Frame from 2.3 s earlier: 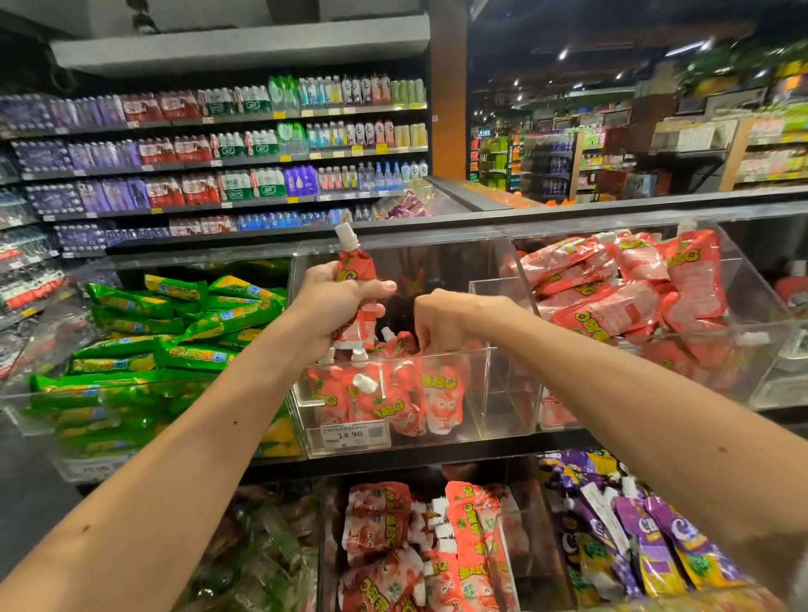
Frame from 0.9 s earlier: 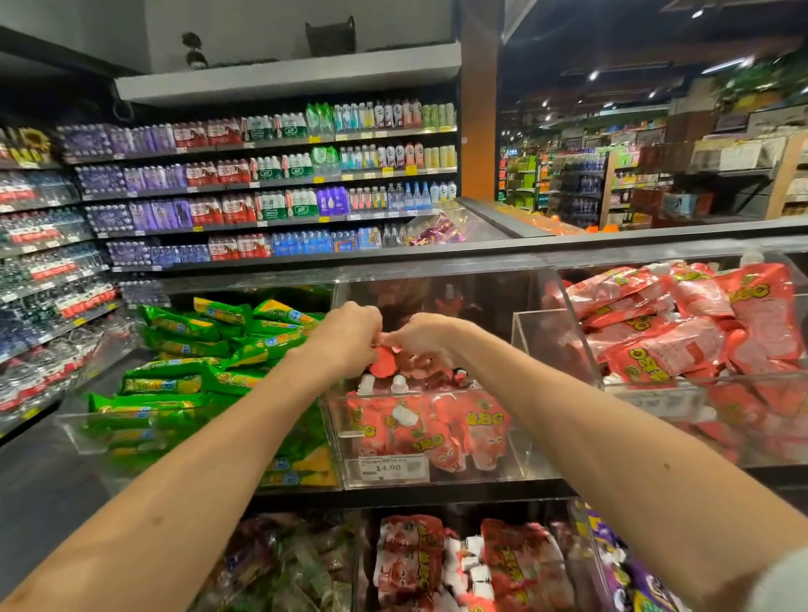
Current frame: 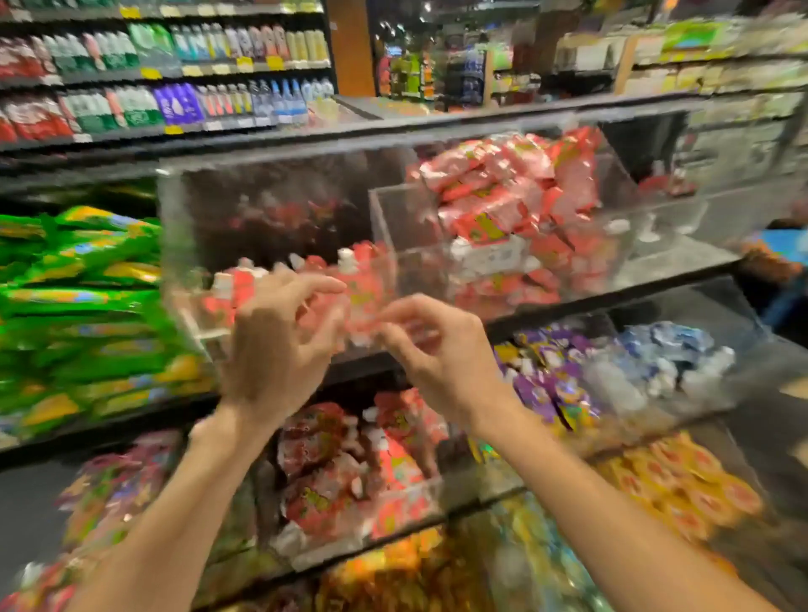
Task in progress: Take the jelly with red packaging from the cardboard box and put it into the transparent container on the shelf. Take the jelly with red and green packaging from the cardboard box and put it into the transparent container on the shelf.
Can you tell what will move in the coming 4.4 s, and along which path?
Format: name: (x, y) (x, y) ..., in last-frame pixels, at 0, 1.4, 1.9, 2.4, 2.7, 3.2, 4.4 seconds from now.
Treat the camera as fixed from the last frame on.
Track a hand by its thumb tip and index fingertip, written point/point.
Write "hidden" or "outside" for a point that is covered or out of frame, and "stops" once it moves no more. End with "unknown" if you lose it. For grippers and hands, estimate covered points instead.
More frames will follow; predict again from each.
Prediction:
left hand: (340, 300)/(343, 288) outside outside outside outside outside outside
right hand: (385, 329)/(379, 326) outside outside outside outside outside outside

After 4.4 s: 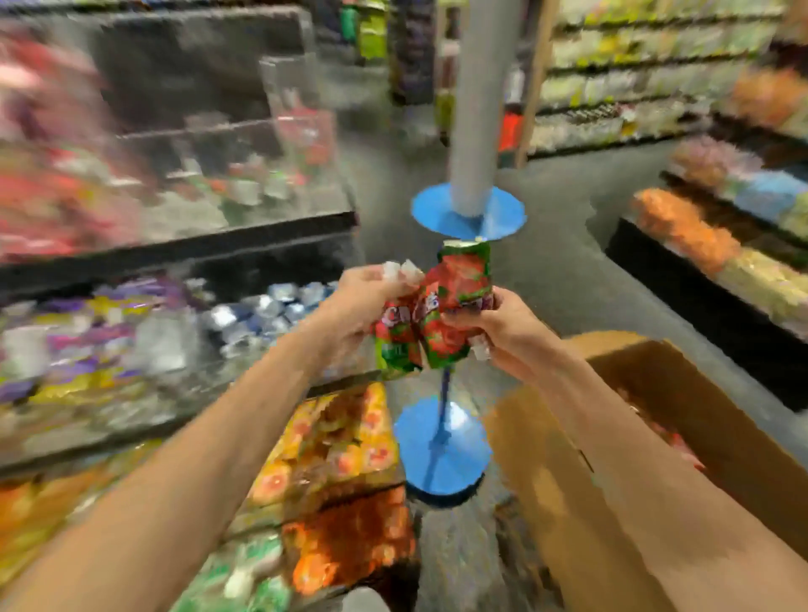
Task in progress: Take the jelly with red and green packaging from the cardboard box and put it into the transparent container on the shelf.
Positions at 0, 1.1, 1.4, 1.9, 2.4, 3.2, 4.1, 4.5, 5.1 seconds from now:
red and green jelly pouch: (465, 288) outside outside (89, 112) outside (298, 115) (297, 122) (304, 126) (294, 117)
bunch of red and green jelly pouches: (410, 328) outside outside outside (133, 58) (191, 63) (214, 92) (218, 94) (222, 97)
left hand: (416, 297)/(419, 296) outside outside outside (134, 7)/outside (200, 26)/(174, 10) (222, 60)/(201, 47) (226, 63)/(204, 49) (233, 64)/(212, 51)
right hand: (440, 330)/(440, 308) outside outside (63, 135)/(84, 139) outside (306, 83)/(306, 84) (278, 112)/(300, 110) (302, 106)/(311, 106) (288, 96)/(292, 91)

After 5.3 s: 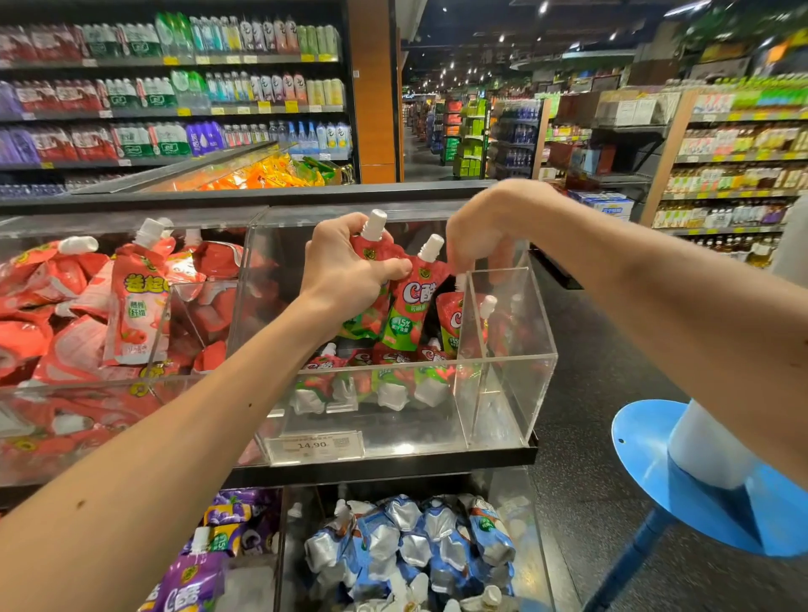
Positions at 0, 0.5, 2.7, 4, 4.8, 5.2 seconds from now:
bunch of red and green jelly pouches: (391, 297) (427, 304) (418, 339) (346, 357) (345, 381) (371, 406)
left hand: (413, 262)/(389, 250) (433, 291)/(410, 296) (444, 309)/(455, 309) (332, 364)/(323, 336) (294, 334)/(315, 332) outside
right hand: (456, 272)/(459, 276) (478, 254)/(452, 258) (470, 272)/(472, 268) unknown

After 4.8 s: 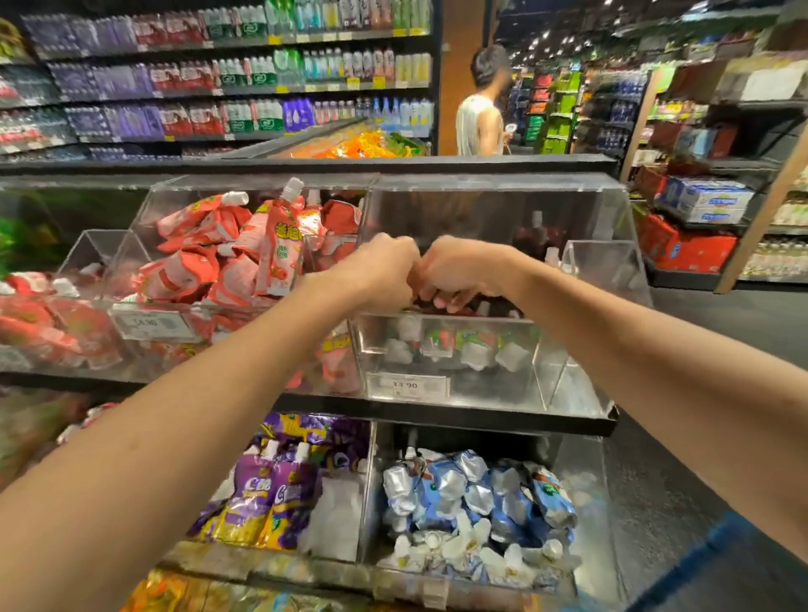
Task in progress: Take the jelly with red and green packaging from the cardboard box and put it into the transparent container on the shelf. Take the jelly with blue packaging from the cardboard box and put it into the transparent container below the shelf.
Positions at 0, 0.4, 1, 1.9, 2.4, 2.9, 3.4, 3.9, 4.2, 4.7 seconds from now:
left hand: (399, 286)/(415, 287) (582, 573)/(586, 561) outside outside outside outside outside outside outside outside
right hand: (426, 288)/(423, 298) outside outside outside outside outside outside unknown

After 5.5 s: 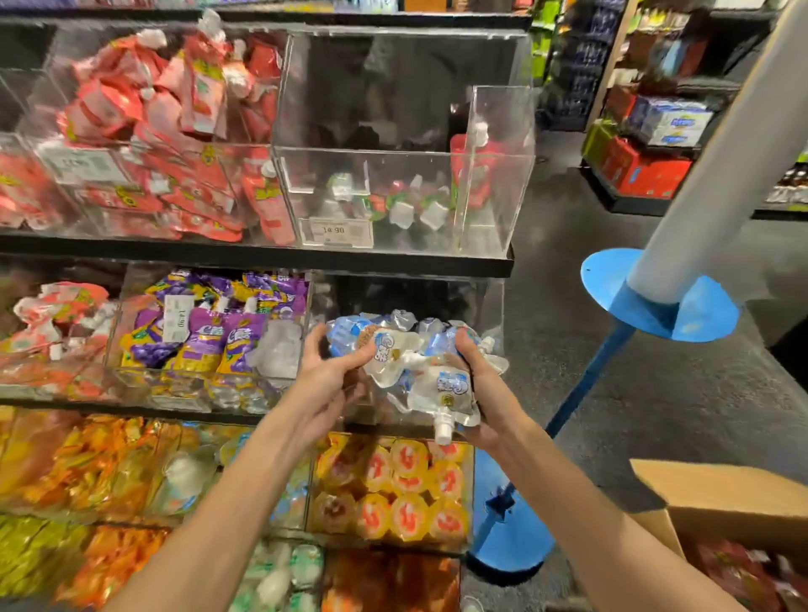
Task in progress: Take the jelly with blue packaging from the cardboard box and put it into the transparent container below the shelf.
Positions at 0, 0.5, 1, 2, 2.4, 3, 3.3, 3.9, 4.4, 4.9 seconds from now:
bunch of blue and white jelly pouches: (419, 372) (426, 351) (435, 353) (429, 345) (426, 338) (418, 329) (427, 328) (404, 330) (420, 327) (431, 319)
blue and white jelly pouch: (369, 344) (341, 325) (372, 325) (363, 328) (357, 318) (343, 311) stops
left hand: (377, 352)/(347, 327) (330, 324)/(318, 309) (360, 337)/(375, 304) (377, 340)/(377, 334) (367, 343)/(394, 320) (351, 342)/(381, 321) (358, 320)/(368, 294) (372, 323)/(364, 293) (386, 309)/(370, 295) (401, 312)/(395, 323)
right hand: (453, 335)/(416, 349) (432, 317)/(409, 342) (452, 320)/(435, 339) (437, 315)/(429, 335) (433, 307)/(419, 332) (422, 299)/(399, 326) (434, 303)/(413, 327) (406, 295)/(406, 319) (427, 293)/(428, 324) (448, 308)/(435, 337)

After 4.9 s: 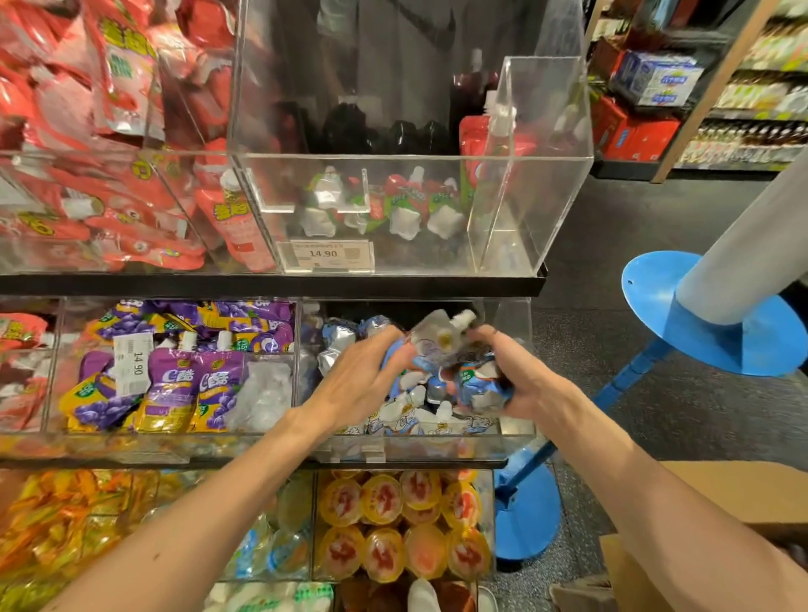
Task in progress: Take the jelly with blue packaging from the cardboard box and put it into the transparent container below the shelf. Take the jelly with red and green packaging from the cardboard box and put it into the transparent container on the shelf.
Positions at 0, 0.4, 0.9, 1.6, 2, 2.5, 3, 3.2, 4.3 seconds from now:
bunch of blue and white jelly pouches: (452, 360) (440, 355) (446, 346) (444, 350) (455, 379) hidden hidden hidden hidden
left hand: (413, 347)/(406, 362) (409, 344)/(399, 342) (411, 365)/(424, 327) (429, 336)/(434, 315) (551, 439)/(559, 434) outside outside outside outside
right hand: (464, 332)/(449, 364) (457, 374)/(467, 358) (468, 348)/(466, 336) (458, 341)/(462, 307) (590, 499)/(581, 494) outside outside outside outside

